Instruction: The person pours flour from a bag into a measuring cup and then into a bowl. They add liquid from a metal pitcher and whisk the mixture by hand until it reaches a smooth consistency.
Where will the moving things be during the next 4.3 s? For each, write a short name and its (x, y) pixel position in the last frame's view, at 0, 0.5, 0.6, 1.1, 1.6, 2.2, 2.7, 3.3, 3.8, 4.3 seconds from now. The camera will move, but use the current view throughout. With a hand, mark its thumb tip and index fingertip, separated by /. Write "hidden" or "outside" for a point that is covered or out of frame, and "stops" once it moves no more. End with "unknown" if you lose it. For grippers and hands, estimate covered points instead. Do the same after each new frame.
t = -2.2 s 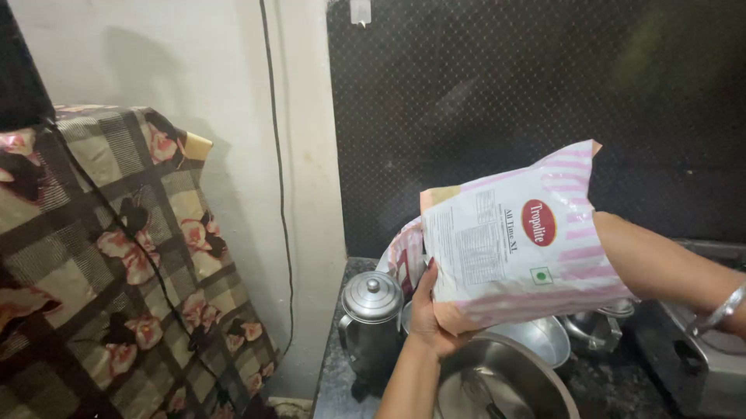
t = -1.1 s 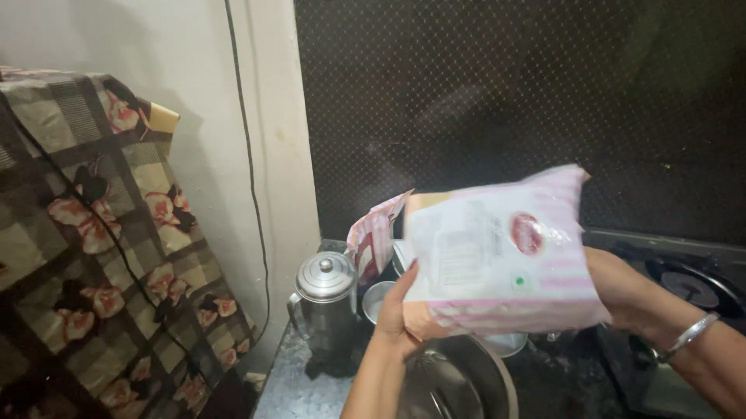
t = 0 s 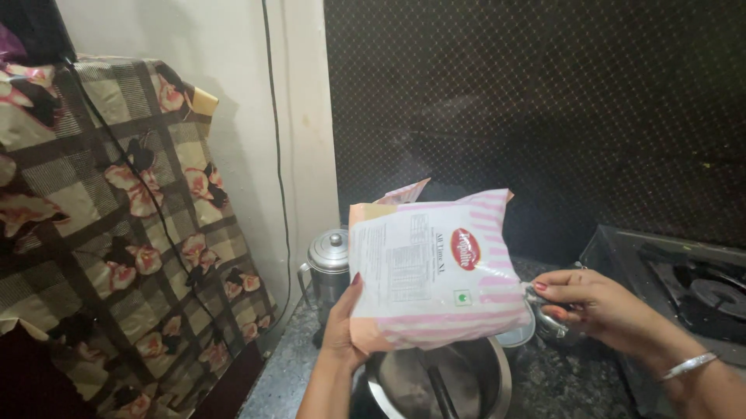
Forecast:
pink-striped flour bag with white label: (434, 276) (386, 299) (376, 302) (336, 283) (333, 226) (343, 222) (347, 221) (362, 255) (387, 252) (391, 254)
metal measuring cup: (527, 296) (478, 304) (473, 305) (464, 315) (443, 328) (427, 334) (428, 327) (436, 346) (471, 326) (461, 322)
left hand: (358, 279)/(384, 269) (313, 302)/(342, 293) (305, 306)/(333, 296) (264, 312)/(299, 293) (263, 272)/(303, 245) (272, 268)/(309, 247) (275, 267)/(317, 242) (295, 295)/(334, 272) (330, 294)/(361, 272) (334, 293)/(357, 272)
right hand: (541, 286)/(529, 299) (525, 291)/(512, 303) (525, 292)/(512, 306) (515, 302)/(505, 315) (488, 319)/(482, 331) (476, 328)/(461, 333) (477, 324)/(466, 335) (484, 341)/(471, 349) (520, 333)/(507, 338) (499, 345)/(493, 328)

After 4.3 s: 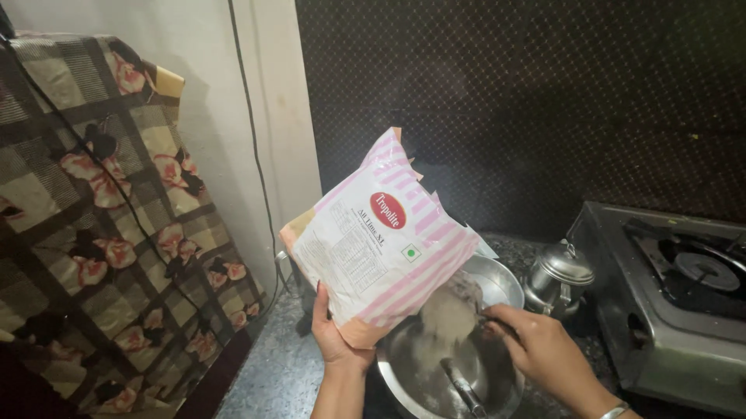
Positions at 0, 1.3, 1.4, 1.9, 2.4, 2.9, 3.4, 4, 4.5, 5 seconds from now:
pink-striped flour bag with white label: (378, 241) (372, 243) (370, 243) (364, 227) (399, 228) (411, 217) (424, 217) (425, 210) (437, 219) (422, 215)
metal measuring cup: (452, 307) (442, 314) (443, 315) (464, 301) (456, 326) (457, 320) (454, 325) (451, 324) (449, 330) (448, 330)
left hand: (320, 285)/(344, 261) (307, 286)/(341, 259) (305, 285)/(339, 259) (293, 268)/(323, 244) (342, 230)/(353, 219) (374, 212)/(375, 209) (378, 209)/(382, 206) (389, 194)/(390, 200) (408, 201)/(406, 208) (386, 200)/(387, 209)
right hand: (492, 328)/(485, 311) (503, 342)/(483, 320) (504, 341)/(483, 319) (512, 320)/(500, 315) (504, 315)/(497, 322) (505, 315)/(493, 320) (504, 314)/(490, 315) (501, 314)/(491, 316) (499, 319)/(488, 319) (498, 327)/(485, 325)

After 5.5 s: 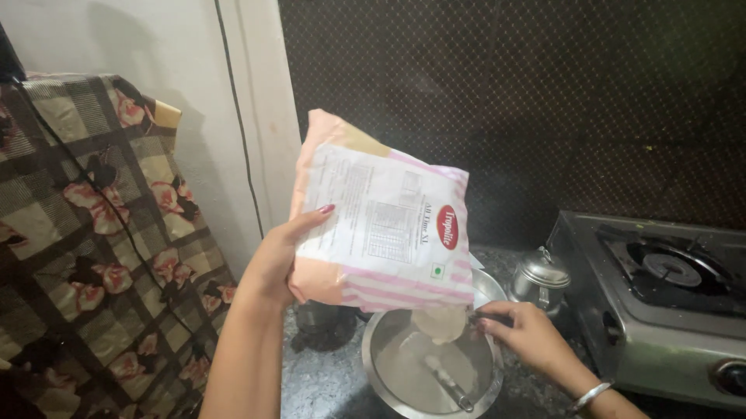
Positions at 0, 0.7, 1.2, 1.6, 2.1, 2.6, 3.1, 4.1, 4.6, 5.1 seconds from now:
pink-striped flour bag with white label: (381, 219) (381, 233) (380, 231) (372, 228) (324, 203) (368, 212) (362, 236) (364, 233) (362, 223) (359, 223)
metal measuring cup: (442, 321) (434, 319) (437, 316) (436, 318) (478, 259) (463, 288) (469, 290) stops
left hand: (327, 213)/(343, 215) (315, 231)/(334, 222) (315, 229)/(333, 218) (311, 233)/(328, 220) (273, 260)/(310, 231) (320, 263)/(358, 243) (314, 278)/(354, 256) (309, 274)/(348, 251) (304, 258)/(351, 239) (297, 259)/(345, 240)
right hand: (484, 325)/(477, 319) (491, 336)/(470, 318) (502, 344)/(472, 315) (490, 345)/(476, 329) (524, 270)/(509, 276) (493, 303)/(489, 300) (451, 302)/(439, 276) (433, 316)/(425, 304) (430, 336)/(430, 327) (423, 324)/(423, 296)

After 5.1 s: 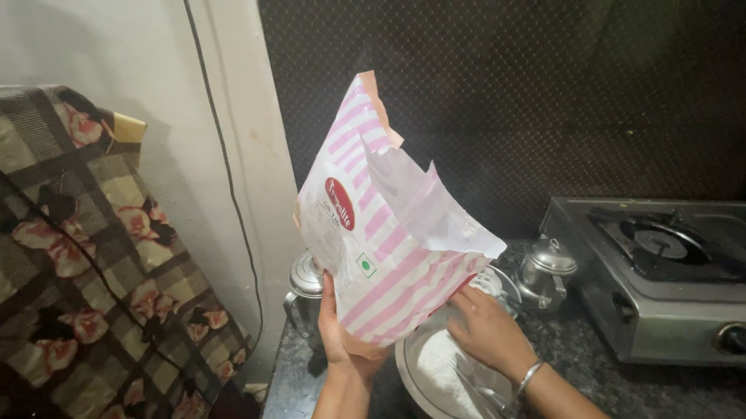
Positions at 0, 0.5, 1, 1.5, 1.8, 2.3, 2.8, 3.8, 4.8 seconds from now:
pink-striped flour bag with white label: (385, 229) (391, 230) (383, 231) (374, 220) (380, 214) (397, 232) (391, 229) (377, 231) (388, 226)
large steel mixing bowl: (459, 367) (459, 367) (462, 362) (502, 354) (518, 348) (488, 368) (473, 356) stops
left hand: (326, 274)/(371, 248) (326, 275)/(367, 249) (318, 277)/(357, 252) (308, 274)/(352, 247) (311, 272)/(356, 244) (334, 281)/(374, 258) (329, 279)/(369, 253) (322, 282)/(360, 256) (332, 274)/(371, 250)
right hand: (452, 323)/(447, 295) (447, 334)/(445, 302) (487, 322)/(488, 310) (524, 320)/(522, 308) (535, 316)/(530, 305) (491, 321)/(489, 305) (459, 342)/(459, 306) (446, 333)/(433, 298) (465, 350)/(442, 330)

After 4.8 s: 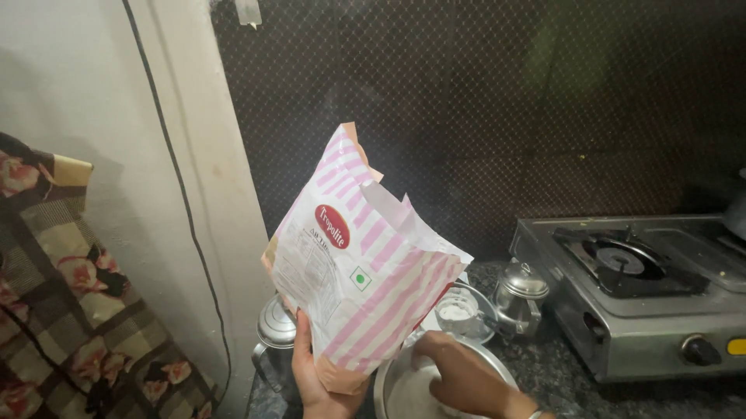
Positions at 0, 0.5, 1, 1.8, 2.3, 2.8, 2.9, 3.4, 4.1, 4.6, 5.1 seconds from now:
pink-striped flour bag with white label: (356, 262) (376, 267) (407, 240) (479, 177) (482, 239) (478, 229) stops
metal measuring cup: (457, 311) (457, 311) (457, 311) (457, 311) (457, 311) (458, 304) (456, 304) (453, 297) (477, 349) (476, 376) (494, 352)
left hand: (300, 314)/(340, 286) (324, 310)/(359, 284) (345, 286)/(373, 262) (393, 245)/(397, 242) (415, 277)/(424, 280) (406, 305)/(409, 307) (401, 312)/(401, 313) (386, 342)/(377, 355) (393, 337)/(381, 352) stops
right hand: (441, 384)/(417, 364) (484, 232)/(437, 247) (482, 222)/(455, 217) (518, 163)/(518, 159) (514, 218)/(512, 212) (483, 304)/(482, 299) (482, 313)/(479, 301) (490, 320)/(488, 297) (529, 390)/(520, 367) (538, 388)/(535, 368) (532, 368)/(512, 328)

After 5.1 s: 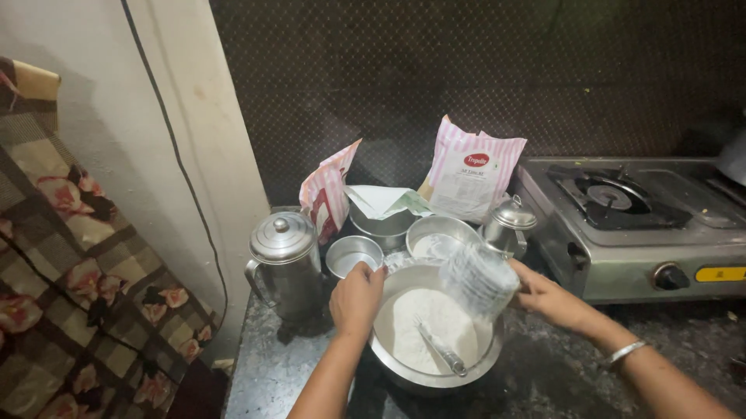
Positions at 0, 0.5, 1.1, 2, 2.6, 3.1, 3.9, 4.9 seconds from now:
metal measuring cup: (478, 280) (476, 275) (467, 297) (353, 250) stops
round aluminium cake pan: (442, 240) (442, 240) (442, 240) (442, 240) (440, 239) (464, 196) (481, 241) (452, 208)
left hand: (383, 269)/(370, 280) (384, 267)/(371, 279) (386, 267)/(372, 279) (386, 270)/(371, 282) (387, 271)/(373, 283) (389, 260)/(376, 272) stops
right hand: (511, 295)/(496, 261) (502, 290)/(489, 274) (503, 290)/(504, 278) (393, 221)/(393, 216) (476, 246)/(497, 219) (507, 210)/(522, 199) (527, 245)/(525, 223) (492, 203)/(495, 182)

